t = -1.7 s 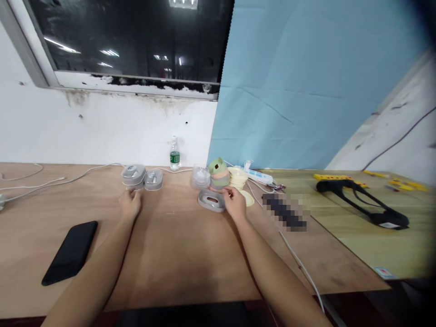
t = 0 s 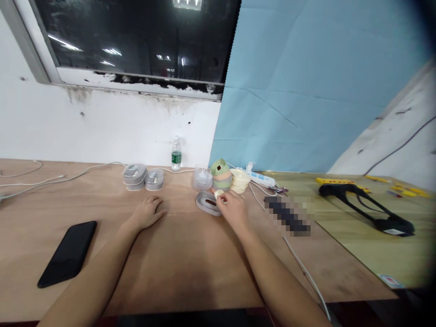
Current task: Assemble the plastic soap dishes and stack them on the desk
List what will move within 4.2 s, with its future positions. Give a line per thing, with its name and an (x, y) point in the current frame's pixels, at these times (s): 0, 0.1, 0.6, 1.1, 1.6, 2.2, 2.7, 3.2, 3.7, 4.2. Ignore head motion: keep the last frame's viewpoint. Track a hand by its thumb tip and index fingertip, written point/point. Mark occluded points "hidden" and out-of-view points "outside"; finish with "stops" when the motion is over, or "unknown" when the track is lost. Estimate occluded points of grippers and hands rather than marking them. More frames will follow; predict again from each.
cream soap dish base: (223, 195) (211, 194) (183, 211) (180, 212) (178, 221) stops
gray slotted soap dish tray: (208, 203) (208, 203) (208, 203) (205, 200) (205, 198) (188, 207) (180, 210) (180, 217) (179, 216) (180, 213)
left hand: (165, 210)/(163, 201) (166, 211)/(163, 200) (171, 207)/(172, 202) (169, 204)/(172, 204) (169, 205)/(172, 201) (172, 211)/(174, 200) (171, 206)/(171, 194) (171, 206)/(171, 208) (169, 205)/(168, 211) (176, 213)/(174, 199)
right hand: (220, 197)/(220, 201) (206, 206)/(206, 210) (197, 211)/(196, 214) (203, 205)/(205, 194) (204, 206)/(212, 191) (206, 212)/(205, 192) (198, 210)/(195, 197) (190, 232)/(191, 200) (193, 223)/(195, 198) (192, 223)/(192, 200)

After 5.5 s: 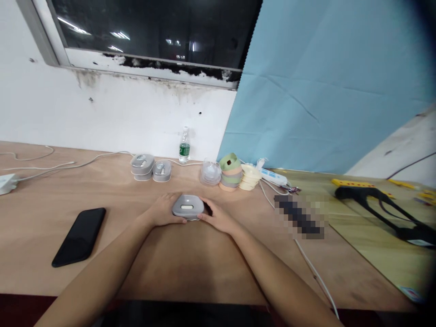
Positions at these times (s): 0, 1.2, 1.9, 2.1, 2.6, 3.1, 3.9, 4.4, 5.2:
gray slotted soap dish tray: (187, 207) (188, 206) (187, 208) (187, 208) (187, 207) (186, 209) (188, 204) (187, 203) (165, 169)
clear plastic lid: (211, 171) (208, 166) (192, 194) (190, 196) (187, 200) (187, 205) (189, 201) (188, 199) (165, 166)
left hand: (185, 221)/(184, 193) (186, 223)/(183, 191) (178, 197)/(176, 204) (179, 199)/(170, 209) (181, 207)/(179, 187) (182, 219)/(181, 192) (182, 220)/(182, 189) (179, 220)/(180, 188) (169, 183)/(154, 165)
right hand: (199, 215)/(198, 197) (212, 172)/(216, 172) (208, 194)/(208, 205) (205, 194)/(208, 209) (199, 197)/(205, 209) (201, 198)/(204, 202) (195, 209)/(198, 193) (195, 208)/(197, 189) (196, 208)/(199, 188)

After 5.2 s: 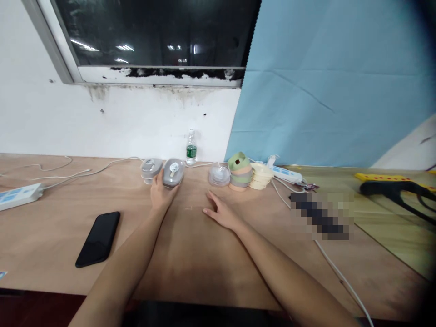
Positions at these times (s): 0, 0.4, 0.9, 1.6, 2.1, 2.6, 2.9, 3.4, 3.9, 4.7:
cream soap dish base: (262, 171) (262, 171) (262, 171) (262, 171) (263, 170) (265, 171) (284, 169) (208, 203) (208, 210) (204, 219)
green slotted soap dish tray: (238, 162) (238, 162) (238, 162) (238, 162) (238, 162) (238, 162) (238, 162) (238, 162) (239, 161) (230, 165)
left hand: (178, 185)/(163, 169) (178, 179)/(160, 168) (177, 176)/(158, 167) (203, 195)/(202, 191) (210, 202)/(208, 200) (210, 200)/(210, 202) (210, 200)/(210, 201) (196, 196)/(198, 192) (198, 203)/(200, 200) (194, 204)/(195, 198)
right hand: (206, 210)/(208, 190) (206, 211)/(205, 195) (206, 212)/(204, 198) (267, 184)/(269, 179) (262, 176)/(273, 170) (268, 179)/(274, 177) (279, 178)/(284, 179) (220, 199)/(214, 191) (238, 175)/(242, 164) (236, 185)/(237, 182)

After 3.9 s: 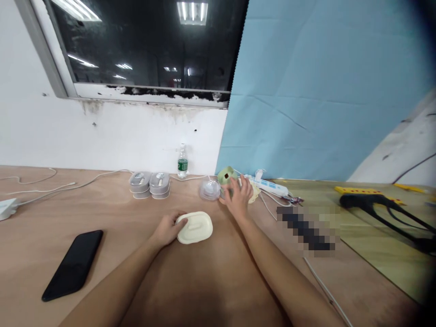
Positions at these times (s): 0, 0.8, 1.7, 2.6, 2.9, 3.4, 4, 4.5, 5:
cream soap dish base: (195, 227) (191, 238) (191, 238) (191, 238) (192, 233) (192, 232) (193, 231) (195, 232) (184, 218)
green slotted soap dish tray: (228, 175) (218, 180) (196, 216) (193, 224) (193, 230) (192, 230) (193, 230) (197, 231) (185, 217)
left hand: (186, 219)/(189, 216) (183, 220)/(184, 213) (183, 216)/(175, 224) (179, 211)/(178, 218) (183, 219)/(182, 224) (183, 218)/(180, 226) (188, 221)/(187, 211) (195, 253)/(197, 217) (185, 235)/(180, 202)
right hand: (227, 189)/(230, 178) (224, 200)/(225, 197) (219, 210)/(210, 213) (206, 215)/(202, 215) (204, 221)/(201, 218) (204, 222)/(200, 219) (214, 199)/(218, 189) (214, 195)/(215, 192) (206, 203)/(212, 200)

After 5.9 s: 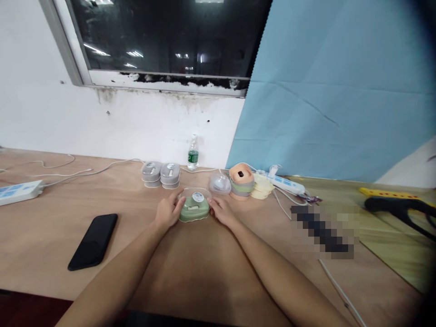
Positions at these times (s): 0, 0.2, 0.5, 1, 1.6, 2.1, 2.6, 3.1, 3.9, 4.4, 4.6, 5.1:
green slotted soap dish tray: (195, 209) (194, 209) (194, 208) (194, 208) (195, 206) (159, 174) (145, 163) (149, 165) stops
clear plastic lid: (196, 199) (194, 202) (194, 203) (193, 204) (195, 201) (158, 171) (144, 160) (150, 161) stops
cream soap dish base: (263, 184) (263, 184) (263, 184) (263, 184) (263, 184) (263, 184) (263, 184) (263, 184) (263, 184) (261, 182) (262, 181) (277, 174)
left hand: (183, 198)/(183, 190) (182, 195)/(183, 198) (185, 198)/(181, 197) (183, 200)/(184, 200) (191, 223)/(186, 192) (166, 186)/(144, 173) (155, 173)/(127, 167) (156, 171)/(136, 165) (195, 209)/(197, 197) (196, 211)/(197, 207) stops
right hand: (208, 198)/(211, 210) (208, 198)/(210, 210) (206, 199)/(211, 212) (205, 200)/(212, 212) (208, 198)/(213, 210) (207, 199)/(212, 209) (206, 203)/(210, 209) (205, 204)/(209, 209) (236, 189)/(238, 186) (261, 188)/(268, 183) (259, 188)/(264, 185) (274, 188)/(279, 185)

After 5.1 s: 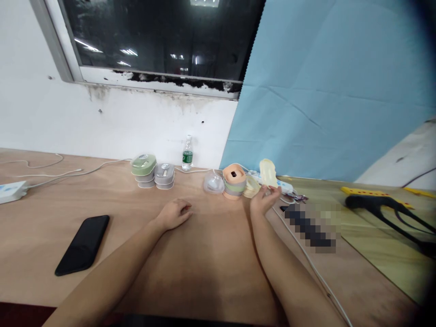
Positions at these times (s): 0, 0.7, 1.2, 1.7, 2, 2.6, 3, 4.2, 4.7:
cream soap dish base: (268, 174) (192, 194) (196, 203) (197, 205) (197, 206) (198, 218) (196, 222) (196, 222) (198, 216)
peach slotted soap dish tray: (234, 174) (234, 174) (234, 174) (234, 174) (232, 174) (237, 167) (190, 192) (198, 214) (199, 215)
left hand: (191, 213)/(192, 208) (186, 205)/(182, 186) (186, 202)/(185, 190) (187, 203)/(187, 192) (187, 203)/(186, 192) (188, 208)/(190, 199) (182, 199)/(173, 180) (190, 209)/(191, 200) (188, 208)/(190, 206)
right hand: (265, 187)/(269, 184) (209, 209)/(209, 201) (212, 199)/(209, 195) (237, 183)/(243, 174) (236, 183)/(241, 173) (238, 185)/(239, 183) (206, 207)/(204, 199) (213, 203)/(212, 206) (208, 199)/(209, 203)

